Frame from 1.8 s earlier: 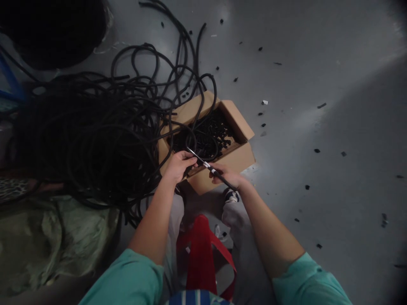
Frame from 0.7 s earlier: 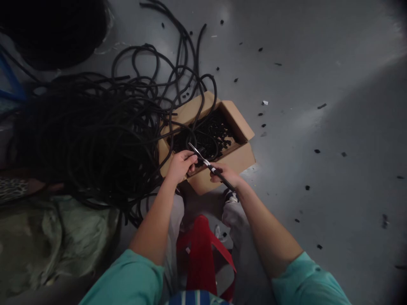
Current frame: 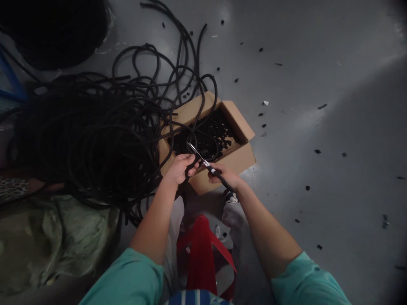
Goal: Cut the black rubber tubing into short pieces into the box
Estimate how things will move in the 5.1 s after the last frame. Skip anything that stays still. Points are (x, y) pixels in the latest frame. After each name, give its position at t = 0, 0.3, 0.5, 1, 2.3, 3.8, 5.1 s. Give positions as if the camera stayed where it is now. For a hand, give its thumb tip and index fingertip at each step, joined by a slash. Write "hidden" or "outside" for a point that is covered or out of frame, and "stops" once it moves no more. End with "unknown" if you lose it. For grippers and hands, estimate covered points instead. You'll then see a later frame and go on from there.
black rubber tubing length: (193, 164) (191, 161) (191, 161) (191, 159) (193, 160) (191, 154) (193, 159)
left hand: (197, 155)/(197, 161) (196, 154)/(197, 162) (196, 155)/(198, 162) (195, 156)/(196, 150) (199, 161)/(194, 159) (195, 158)/(193, 151) (199, 160)/(194, 157)

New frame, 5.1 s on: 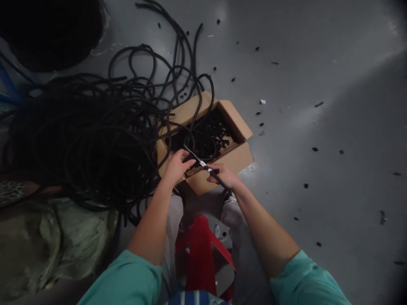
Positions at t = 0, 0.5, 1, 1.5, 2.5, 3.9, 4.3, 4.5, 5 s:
left hand: (196, 161)/(191, 157) (196, 163)/(195, 159) (194, 161)/(196, 157) (197, 159)/(198, 163) (192, 155)/(191, 153) (197, 160)/(195, 157) (196, 158)/(194, 160) (195, 157)/(194, 161) (196, 156)/(196, 164)

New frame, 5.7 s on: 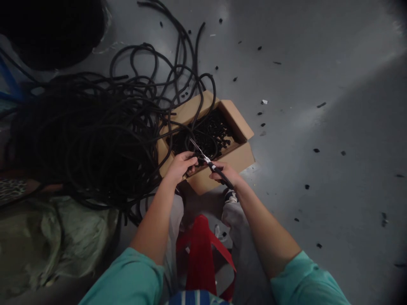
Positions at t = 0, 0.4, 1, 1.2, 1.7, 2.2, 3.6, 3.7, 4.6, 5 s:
left hand: (200, 158)/(198, 158) (195, 154)/(196, 160) (194, 157)/(191, 152) (194, 155)/(188, 153) (200, 160)/(194, 159) (198, 159)/(194, 158) (193, 156)/(190, 152) (194, 156)/(190, 153) (198, 158)/(195, 158) (197, 159)/(195, 155)

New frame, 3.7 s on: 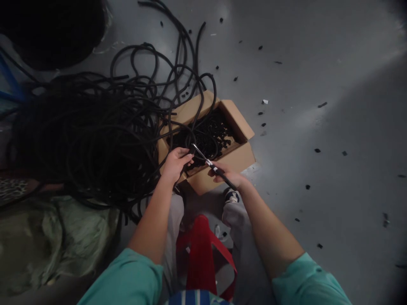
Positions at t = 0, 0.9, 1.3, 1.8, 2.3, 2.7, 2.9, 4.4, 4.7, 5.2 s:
left hand: (195, 156)/(190, 153) (198, 158)/(195, 158) (197, 159)/(195, 155) (196, 160)/(201, 158) (197, 160)/(196, 155) (198, 160)/(199, 157) (198, 160)/(200, 159) (197, 153)/(197, 158) (192, 151)/(191, 150) (194, 154)/(192, 152)

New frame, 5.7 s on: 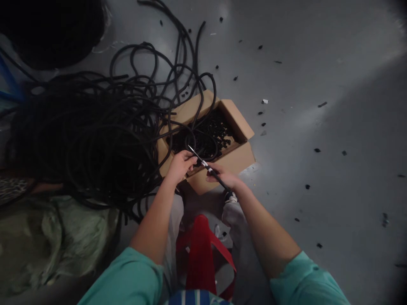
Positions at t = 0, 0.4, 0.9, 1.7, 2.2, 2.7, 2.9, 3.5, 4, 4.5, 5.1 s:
black-handled scissors: (206, 166) (206, 164) (207, 165) (207, 166) (207, 165) (208, 165) (207, 165) (211, 160) (207, 166) stops

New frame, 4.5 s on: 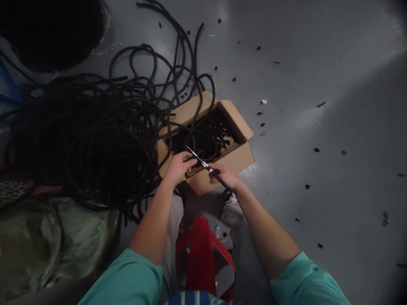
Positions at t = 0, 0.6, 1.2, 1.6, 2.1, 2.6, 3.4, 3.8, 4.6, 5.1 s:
left hand: (198, 161)/(195, 159) (197, 159)/(196, 160) (198, 158)/(196, 162) (198, 162)/(198, 163) (198, 158)/(198, 163) (199, 158)/(199, 164) (192, 151)/(194, 158) (193, 151)/(194, 158) (194, 151)/(194, 159) (196, 154)/(196, 162)

